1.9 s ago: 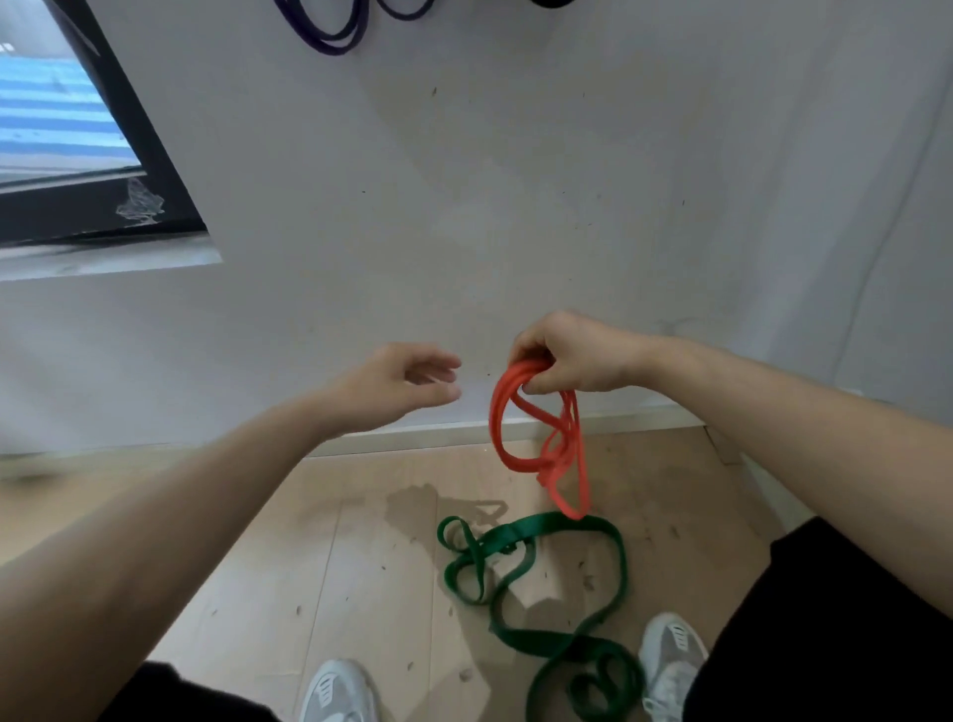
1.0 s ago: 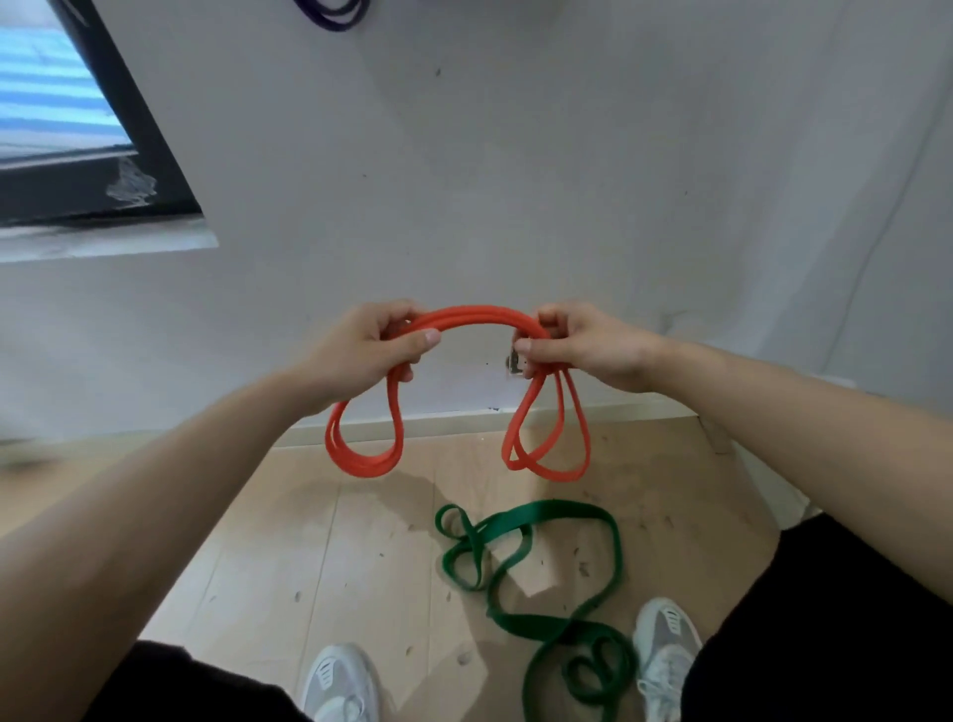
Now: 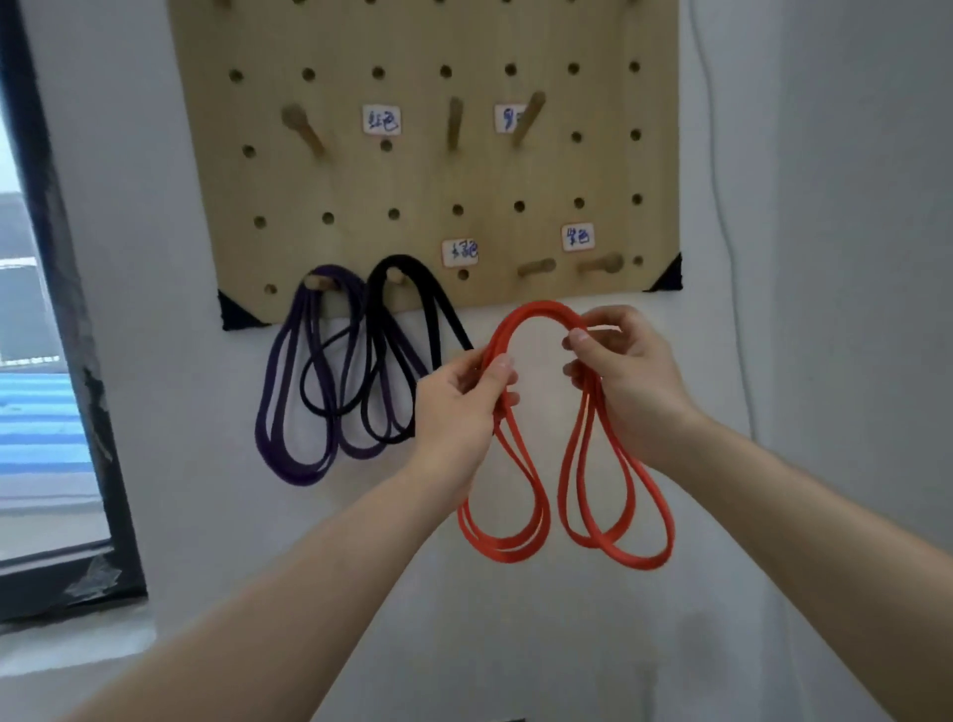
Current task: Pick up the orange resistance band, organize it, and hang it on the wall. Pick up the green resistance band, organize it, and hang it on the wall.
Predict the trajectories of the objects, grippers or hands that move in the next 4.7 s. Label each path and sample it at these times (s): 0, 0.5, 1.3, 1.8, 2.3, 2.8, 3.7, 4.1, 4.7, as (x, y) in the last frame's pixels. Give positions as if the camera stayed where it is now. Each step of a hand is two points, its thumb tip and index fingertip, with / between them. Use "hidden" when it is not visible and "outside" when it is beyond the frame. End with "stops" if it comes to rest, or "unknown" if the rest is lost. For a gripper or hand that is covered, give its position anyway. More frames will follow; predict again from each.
orange resistance band: (539, 311) (533, 239) (532, 347) (541, 497) stops
left hand: (499, 356)/(507, 351) (510, 262)/(524, 266) (506, 353)/(516, 340) (486, 629)/(495, 607) outside outside outside (367, 701)/(362, 698) outside
right hand: (573, 331)/(578, 321) (559, 266)/(558, 245) (536, 380)/(549, 323) (569, 585)/(569, 589) outside outside outside outside outside

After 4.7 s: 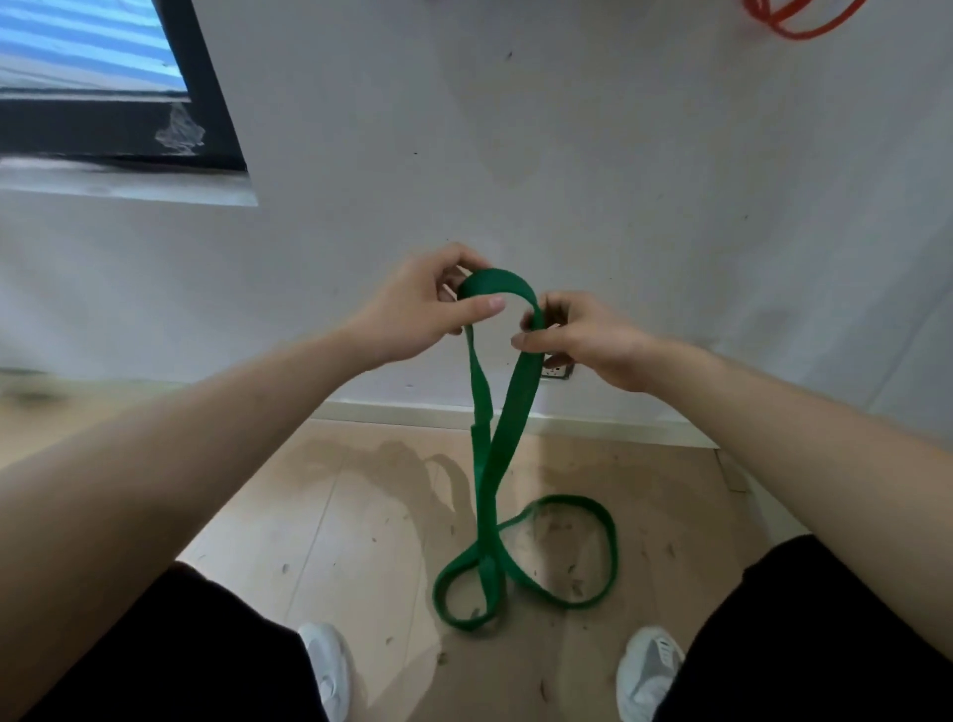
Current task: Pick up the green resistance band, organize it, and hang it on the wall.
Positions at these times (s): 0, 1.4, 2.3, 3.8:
green resistance band: (499, 447) (565, 394) (579, 422) (578, 344)
left hand: (502, 297)/(495, 278) (383, 199)/(385, 205) (538, 360)/(529, 333) (443, 307)/(434, 302)
right hand: (514, 345)/(521, 333) (537, 316)/(543, 299) (544, 347)/(543, 305) (562, 321)/(552, 329)

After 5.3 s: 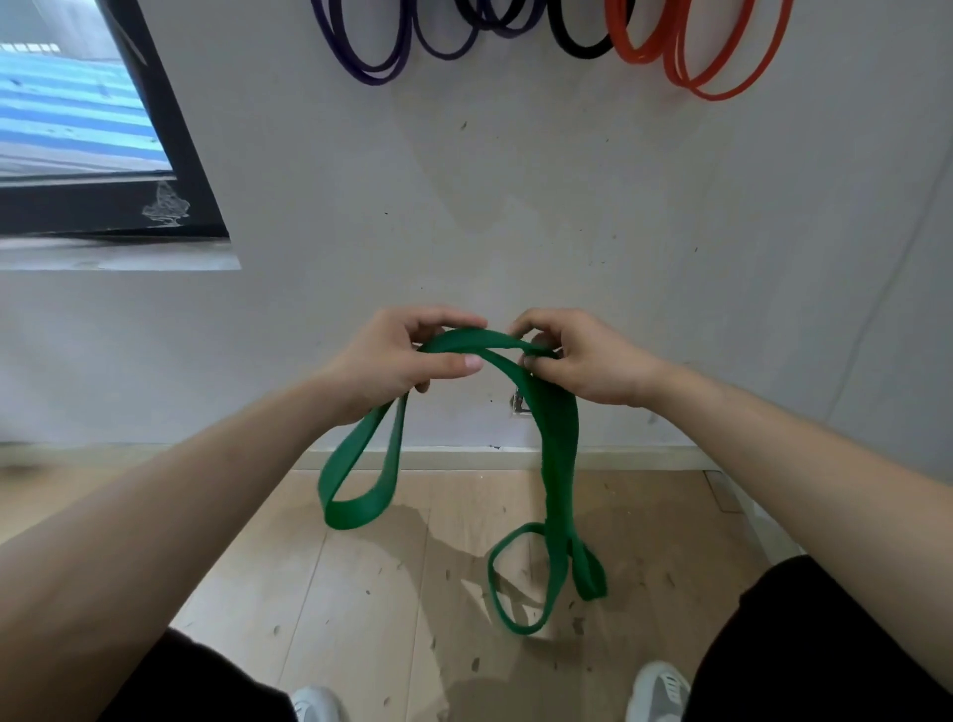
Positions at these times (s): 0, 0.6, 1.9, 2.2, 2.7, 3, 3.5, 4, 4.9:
green resistance band: (536, 395) (504, 398) (494, 343) (495, 379) (501, 389) (496, 382) (474, 324) (488, 379) (471, 348)
left hand: (478, 362)/(486, 322) (450, 340)/(458, 308) (457, 377)/(453, 360) (502, 366)/(492, 350) (447, 307)/(450, 309) (433, 286)/(437, 293) (414, 351)/(412, 347) (501, 375)/(485, 363) (445, 379)/(433, 359)
right hand: (529, 358)/(510, 351) (487, 359)/(489, 373) (506, 367)/(499, 348) (494, 390)/(485, 339) (501, 398)/(496, 394) (499, 392)/(505, 388) (538, 314)/(508, 309) (500, 347)/(487, 352) (514, 351)/(496, 356)

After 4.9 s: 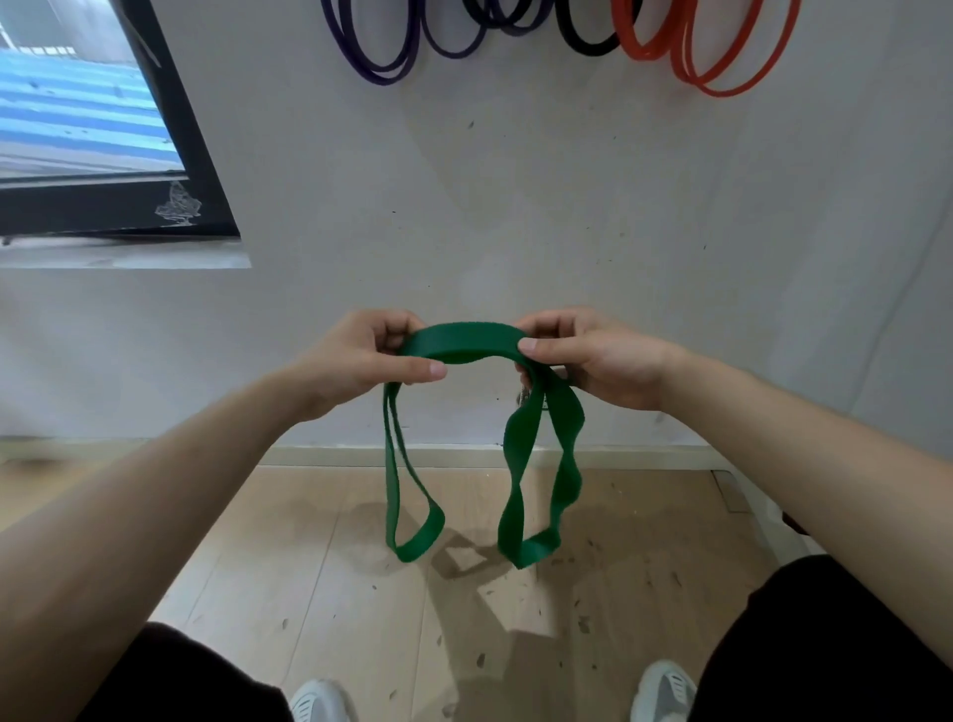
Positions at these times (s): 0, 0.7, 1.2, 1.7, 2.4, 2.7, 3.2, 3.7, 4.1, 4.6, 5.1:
green resistance band: (476, 345) (487, 382) (480, 360) (487, 374) (482, 378) (447, 390) (425, 365) (443, 376) (436, 387) (421, 402) (410, 409)
left hand: (451, 376)/(439, 357) (487, 345)/(477, 357) (445, 348)/(435, 363) (510, 410)/(506, 391) (505, 368)/(491, 391) (478, 324)/(461, 338) (430, 321)/(430, 326) (433, 379)/(440, 383) (442, 393)/(455, 391) (461, 365)/(456, 374) (446, 362)/(448, 364)
right hand: (520, 349)/(502, 353) (507, 409)/(490, 390) (519, 402)/(512, 375) (517, 378)/(498, 349) (524, 403)/(504, 368) (526, 449)/(508, 421) (473, 397)/(457, 374) (507, 367)/(494, 377) (502, 372)/(482, 362) (498, 354)/(477, 343) (481, 360)/(478, 343)

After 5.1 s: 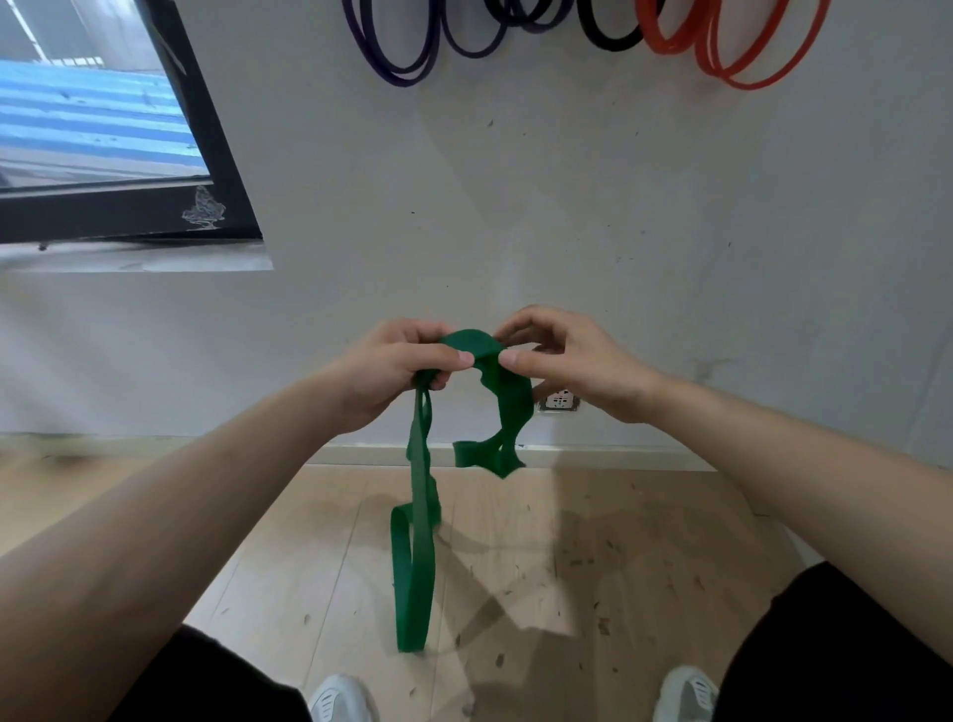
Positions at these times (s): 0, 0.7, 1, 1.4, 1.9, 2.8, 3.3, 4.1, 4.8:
green resistance band: (432, 409) (445, 414) (449, 430) (429, 437) (424, 402) (415, 402) (406, 400) (421, 458) (475, 435)
left hand: (468, 363)/(469, 365) (468, 391)/(474, 393) (520, 390)/(496, 414) (484, 356)/(475, 386) (441, 299)/(446, 330) (445, 349)/(443, 373) (435, 341)/(432, 359) (458, 338)/(456, 359) (509, 395)/(503, 367)
right hand: (502, 361)/(499, 343) (519, 414)/(521, 392) (513, 426)/(497, 387) (532, 395)/(515, 372) (508, 436)/(503, 424) (577, 336)/(586, 315) (586, 382)/(587, 358) (532, 364)/(521, 331) (526, 341)/(526, 323)

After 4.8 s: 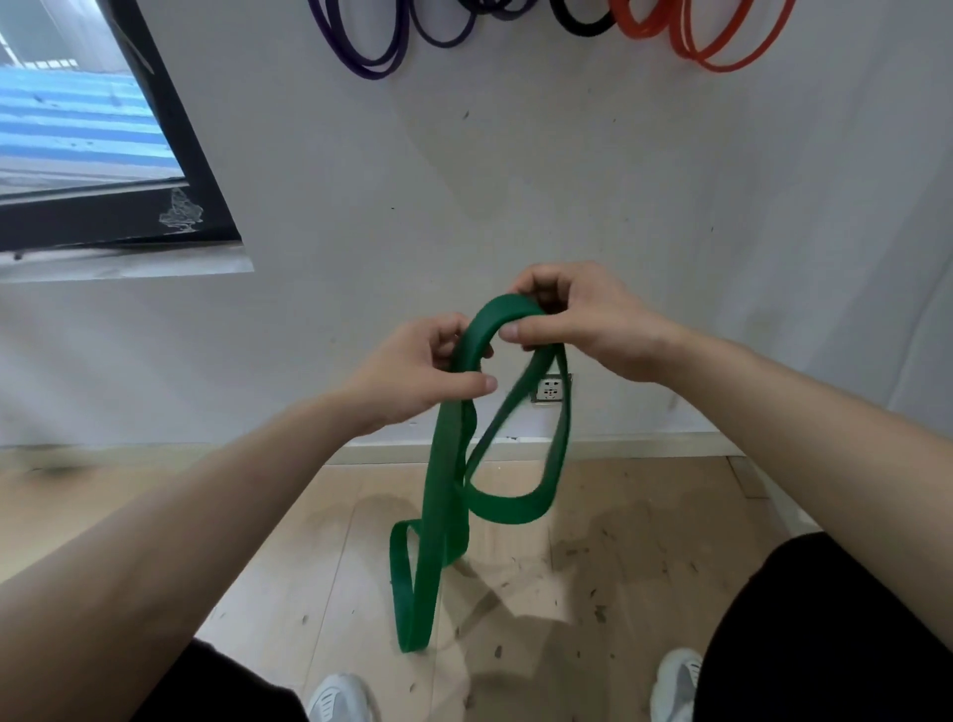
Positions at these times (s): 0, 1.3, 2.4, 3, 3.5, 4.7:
green resistance band: (459, 432) (496, 406) (477, 421) (495, 425) (522, 380) (476, 413)
left hand: (491, 390)/(485, 362) (478, 374)/(476, 332) (479, 327)/(485, 298) (496, 381)/(486, 320) (558, 400)/(549, 367) (527, 375)/(535, 366)
right hand: (505, 335)/(505, 316) (493, 287)/(489, 281) (489, 336)/(490, 311) (502, 323)/(483, 276) (567, 255)/(551, 227) (566, 381)/(537, 310)

